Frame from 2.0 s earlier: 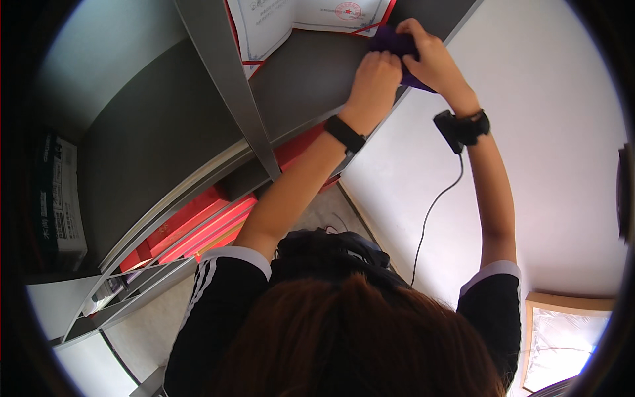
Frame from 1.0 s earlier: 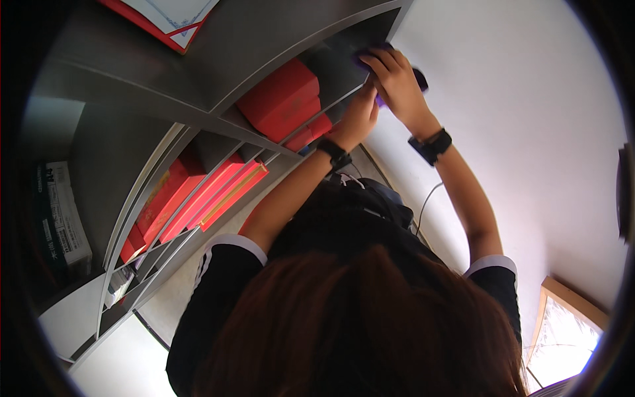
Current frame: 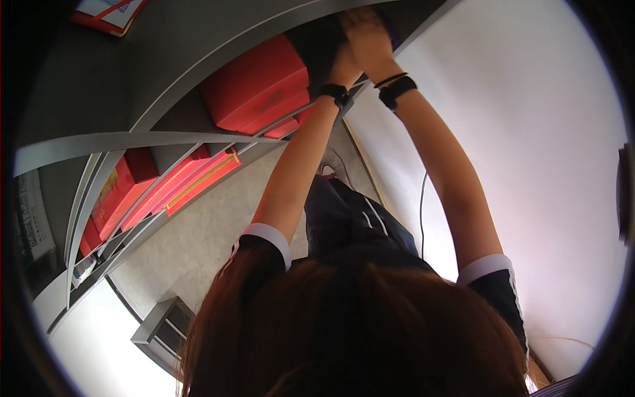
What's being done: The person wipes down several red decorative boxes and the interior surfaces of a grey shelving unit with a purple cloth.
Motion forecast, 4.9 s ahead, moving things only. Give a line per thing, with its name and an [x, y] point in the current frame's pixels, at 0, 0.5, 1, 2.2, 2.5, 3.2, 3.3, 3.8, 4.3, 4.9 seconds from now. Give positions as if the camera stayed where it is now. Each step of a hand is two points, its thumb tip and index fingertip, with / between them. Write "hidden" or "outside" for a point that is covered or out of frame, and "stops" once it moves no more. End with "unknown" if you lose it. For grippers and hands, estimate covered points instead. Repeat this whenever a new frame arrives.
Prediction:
purple cloth: [375, 32] [348, 59] [342, 62] hidden hidden hidden hidden hidden hidden [316, 58]
left hand: [375, 49]/[375, 43] [343, 84]/[343, 63] [341, 93]/[334, 68] [348, 50]/[335, 36] [340, 29]/[327, 21] [331, 21]/[309, 13] [338, 27]/[316, 17] [336, 30]/[315, 20] [343, 53]/[318, 38] [352, 82]/[328, 64]
right hand: [354, 33]/[348, 14] [350, 74]/[344, 49] [337, 80]/[332, 54] [321, 30]/[312, 17] [311, 15]/[305, 4] unknown

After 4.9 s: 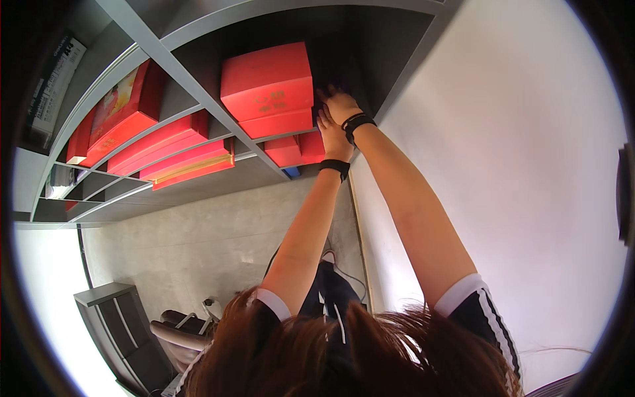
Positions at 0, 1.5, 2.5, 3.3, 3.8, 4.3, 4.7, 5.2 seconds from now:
purple cloth: [331, 95] hidden hidden [336, 107] [335, 132] [331, 130] [340, 63] [287, 60]
left hand: [358, 126]/[340, 104] [347, 72]/[331, 62] [372, 95]/[355, 81] [338, 139]/[331, 115] [335, 160]/[333, 135] [318, 156]/[320, 133] [288, 134]/[291, 109] [281, 120]/[270, 93]
right hand: [325, 106]/[316, 89] [320, 53]/[314, 42] [339, 73]/[335, 63] [334, 117]/[328, 101] [344, 128]/[334, 111] [336, 117]/[330, 105] [351, 49]/[358, 32] [277, 67]/[287, 43]

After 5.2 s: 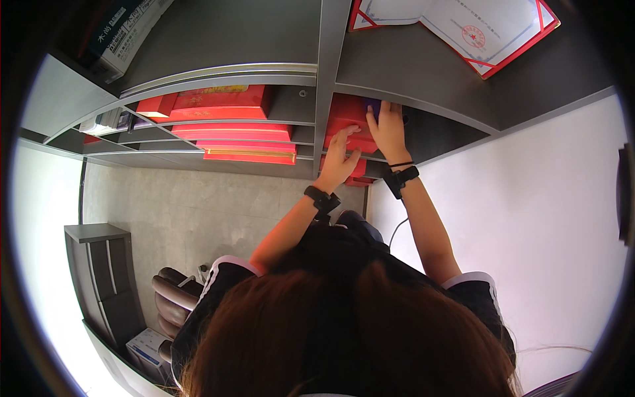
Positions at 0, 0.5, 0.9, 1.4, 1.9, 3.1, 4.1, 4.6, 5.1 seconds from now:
purple cloth: [377, 107] [345, 105] [374, 113] [365, 112] [350, 116] [360, 113] [373, 116] [374, 119] [439, 130]
left hand: [358, 151]/[357, 127] [358, 156]/[353, 132] [355, 161]/[363, 139] [351, 164]/[352, 136] [353, 167]/[346, 132] [355, 158]/[352, 135] [399, 375]/outside [404, 374]/[421, 389] [435, 329]/[387, 364]
right hand: [368, 109]/[381, 93] [341, 105]/[348, 91] [391, 94]/[387, 85] [355, 120]/[359, 102] [347, 126]/[349, 110] [362, 106]/[371, 95] [371, 123]/[377, 109] [370, 122]/[377, 108] [432, 139]/[439, 125]

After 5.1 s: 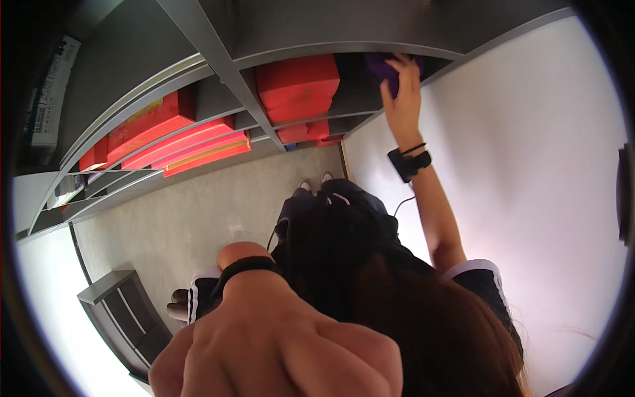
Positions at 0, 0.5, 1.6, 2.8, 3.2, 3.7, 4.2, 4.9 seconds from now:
purple cloth: [389, 69] [388, 94] [382, 100] [338, 192] [344, 194] [335, 136] [328, 130] [288, 133]
left hand: outside [363, 133]/[369, 127] [393, 134]/[392, 123] [335, 208]/[334, 200] [342, 216]/[338, 206] [327, 156]/[325, 146] [325, 149]/[324, 140] [307, 155]/[298, 141]
right hand: [384, 82]/[387, 64] [378, 105]/[371, 95] [377, 108]/[372, 103] [340, 189]/[343, 182] [346, 197]/[350, 186] [335, 136]/[343, 128] [329, 127]/[336, 117] [289, 137]/[287, 123]

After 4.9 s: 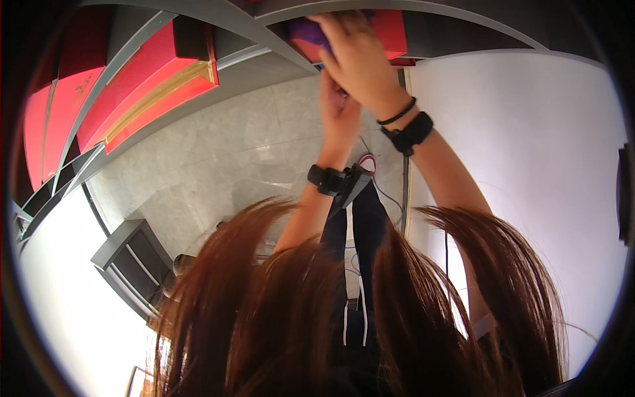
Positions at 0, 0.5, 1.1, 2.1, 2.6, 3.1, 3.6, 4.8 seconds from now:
purple cloth: [319, 34] [319, 56] [346, 19] [378, 39] [357, 46] [353, 45] [353, 76] [411, 51]
left hand: [362, 86]/[342, 55] [360, 113]/[343, 87] [378, 81]/[360, 50] [397, 93]/[391, 74] [355, 100]/[353, 78] [336, 49]/[332, 10] [333, 45]/[343, 16] [359, 53]/[344, 21]
right hand: [323, 44]/[317, 11] [324, 82]/[310, 58] [341, 20]/[346, 2] [373, 48]/[373, 23] [350, 78]/[346, 46] [343, 76]/[324, 65] [347, 87]/[338, 67] [420, 52]/[431, 33]

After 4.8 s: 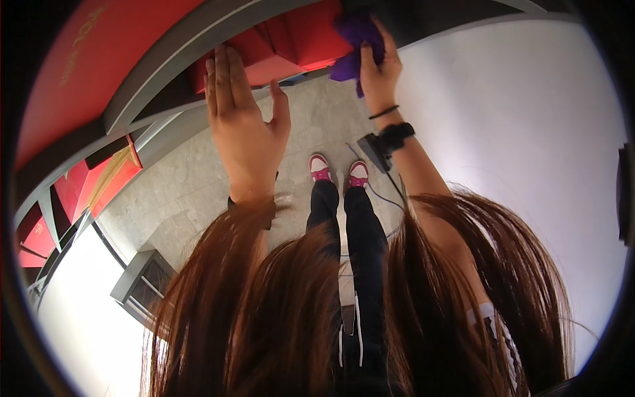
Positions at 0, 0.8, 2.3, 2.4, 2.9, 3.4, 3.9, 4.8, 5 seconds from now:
purple cloth: [356, 48] [351, 37] [324, 36] [324, 37] [362, 111] [323, 40] [325, 18] outside outside
left hand: [272, 80]/[238, 51] [256, 63]/[235, 52] [326, 120]/[322, 84] [326, 118]/[322, 82] [344, 78]/[336, 39] [343, 87]/[328, 42] [349, 83]/[335, 41] [341, 63]/[327, 34] [347, 65]/[334, 34]
right hand: [369, 46]/[376, 20] [352, 21]/[365, 8] [327, 57]/[310, 44] [327, 59]/[309, 48] [359, 114]/[350, 98] [320, 34]/[303, 22] outside outside outside

